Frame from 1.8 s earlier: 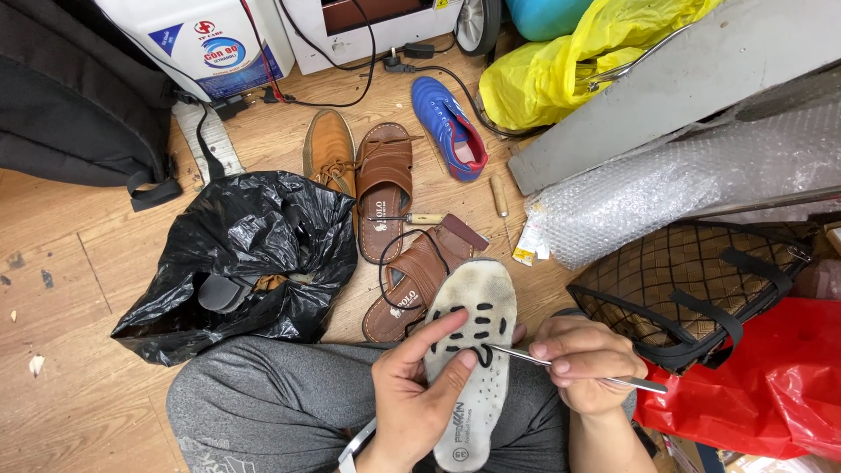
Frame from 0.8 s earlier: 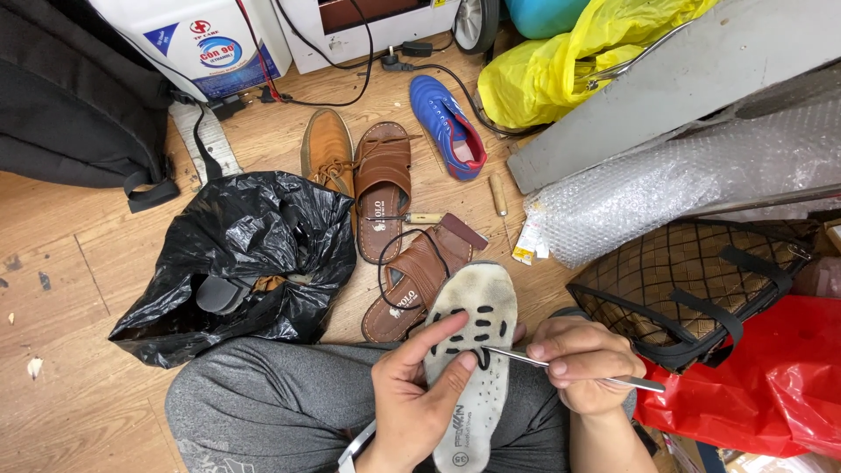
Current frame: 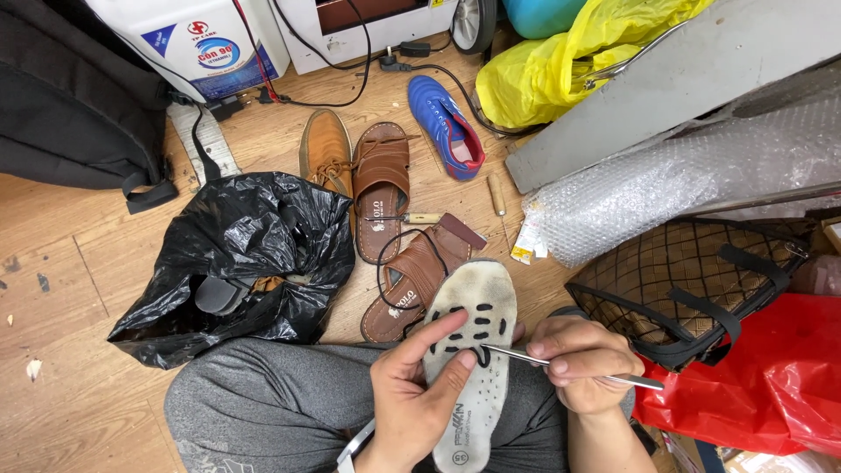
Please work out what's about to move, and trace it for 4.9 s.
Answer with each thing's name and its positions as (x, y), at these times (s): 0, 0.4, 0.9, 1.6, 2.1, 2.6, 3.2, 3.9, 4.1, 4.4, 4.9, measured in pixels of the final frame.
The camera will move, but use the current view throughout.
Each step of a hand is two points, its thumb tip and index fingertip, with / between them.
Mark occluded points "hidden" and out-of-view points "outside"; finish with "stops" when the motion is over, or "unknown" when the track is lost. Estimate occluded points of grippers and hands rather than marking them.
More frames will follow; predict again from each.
long metal tweezers: (572, 367) (573, 369) (572, 368) (569, 365) (567, 363) (567, 358) (564, 349) (560, 341) stops
right hand: (555, 373)/(557, 373) (558, 379)/(561, 375) (555, 376)/(558, 374) (551, 373)/(555, 372) (550, 367)/(552, 368) (553, 368)/(554, 358) (552, 360)/(551, 347) (548, 350)/(548, 334) stops

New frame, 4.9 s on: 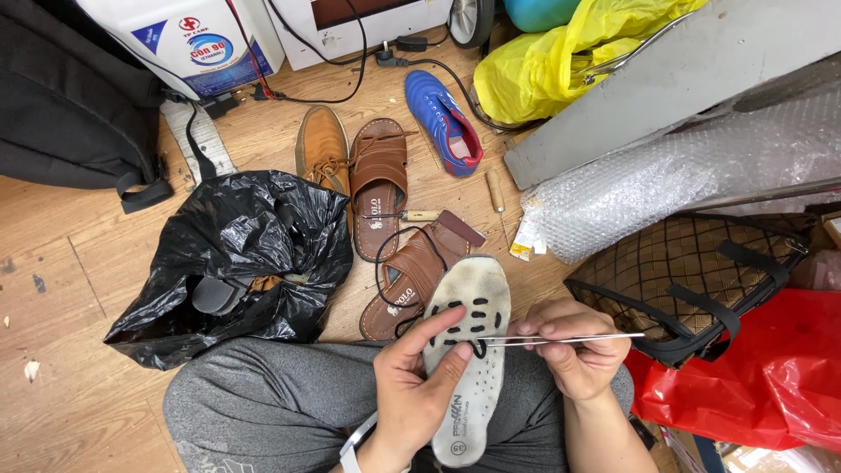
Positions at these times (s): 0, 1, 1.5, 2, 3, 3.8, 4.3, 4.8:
gray insole threaded with black lace: (467, 355) (456, 355) (460, 356) (464, 357) hidden hidden (464, 376) (451, 364)
long metal tweezers: (560, 339) (595, 366) (642, 351) (674, 385) (643, 370) (639, 362) (647, 359) (609, 388)
left hand: (470, 354)/(464, 312) (453, 359)/(442, 312) unknown
right hand: (546, 349)/(544, 335) (568, 360)/(577, 373) (607, 352)/(651, 361) (642, 388)/(669, 397) (613, 371)/(666, 392) (612, 374)/(654, 385) (627, 366)/(630, 352) (582, 386)/(589, 380)

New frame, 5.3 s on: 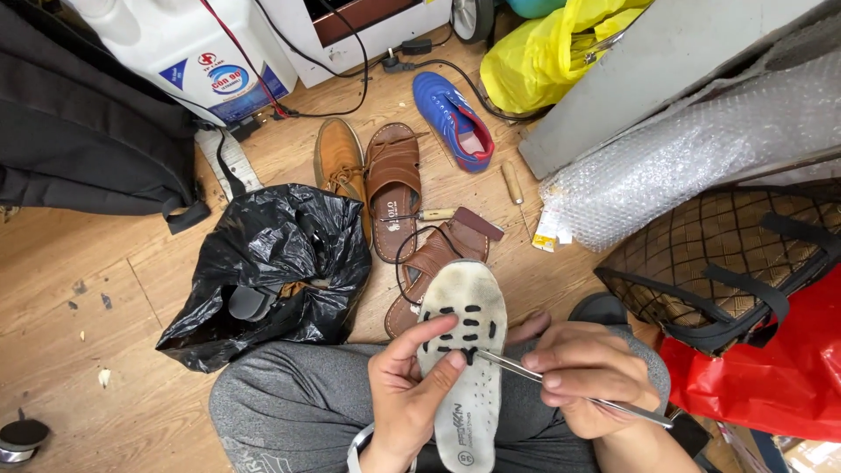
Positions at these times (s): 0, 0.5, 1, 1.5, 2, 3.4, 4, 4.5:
long metal tweezers: (576, 389) (572, 396) (564, 405) (562, 405) (542, 409) stops
right hand: (546, 389)/(552, 383) (542, 395)/(547, 394) (536, 407)/(545, 399) (529, 404)/(541, 401) (528, 419)/(531, 411) (528, 423)/(528, 418) (521, 425)/(522, 420) (528, 418)/(529, 413)

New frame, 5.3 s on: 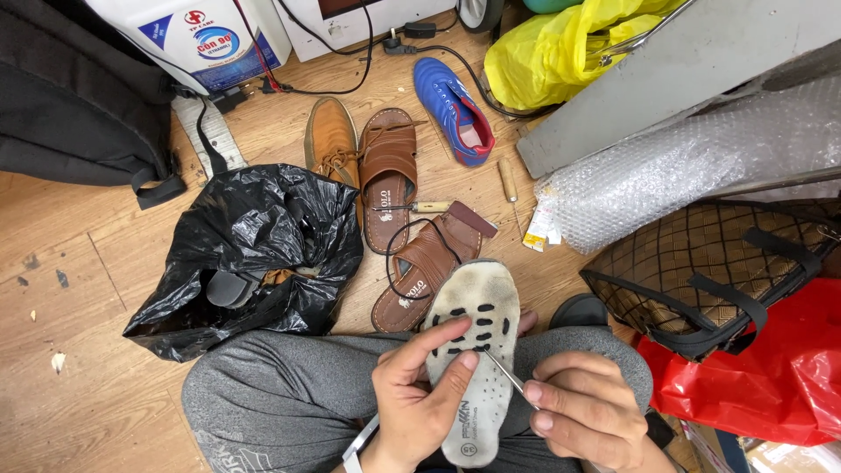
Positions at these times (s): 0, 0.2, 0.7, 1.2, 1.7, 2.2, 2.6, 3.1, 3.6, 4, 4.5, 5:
gray insole threaded with black lace: (473, 360) (473, 363) (470, 360) (472, 360) (483, 368) (461, 364) (463, 362) (473, 361) (480, 364) (480, 352) (477, 358) (448, 399)
long metal tweezers: (548, 413) (548, 410) (557, 413) (555, 412) (576, 411) (661, 395) (616, 389) (622, 387) (610, 375) (626, 372) (586, 312) (551, 235)
left hand: (473, 360)/(470, 325) (472, 360)/(468, 327) (470, 360)/(464, 322) (474, 363)/(468, 322) (481, 360)/(477, 326) (459, 360)/(456, 306) (463, 356)/(461, 302) (474, 357)/(469, 305) (481, 362)/(473, 309) (485, 358)/(472, 301) (482, 363)/(470, 306) (454, 394)/(429, 340)
right hand: (534, 424)/(536, 417) (531, 414)/(535, 411) (536, 417)/(544, 410) (537, 418)/(540, 415) (545, 394)/(545, 400) (637, 398)/(641, 383) (577, 387)/(589, 376) (577, 375)/(587, 376) (564, 365)/(574, 366) (597, 367)/(603, 361) (591, 318)/(585, 305) (559, 228)/(550, 230)

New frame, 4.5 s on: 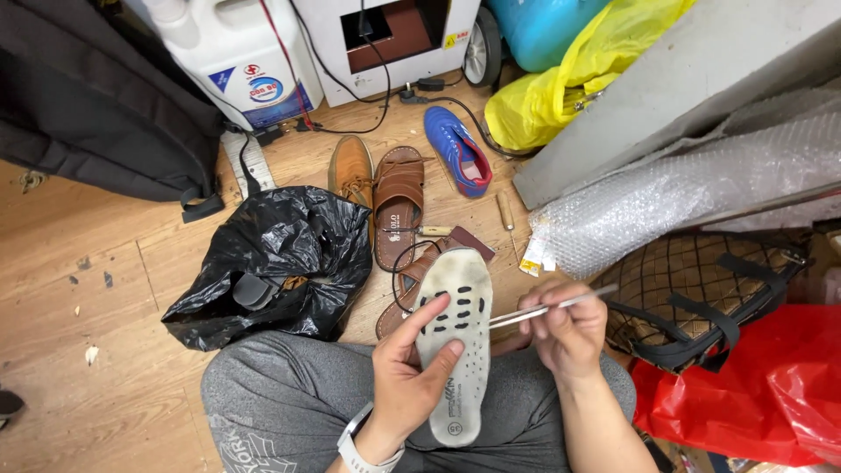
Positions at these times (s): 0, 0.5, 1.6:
gray insole threaded with black lace: (455, 344) (426, 375) (418, 350)
long metal tweezers: (549, 307) (530, 253) (517, 272)
left hand: (459, 350)/(449, 298) (432, 373)/(412, 321) (416, 339)/(414, 309)
right hand: (553, 312)/(548, 301) (537, 246)/(530, 248) (512, 272)/(510, 266)

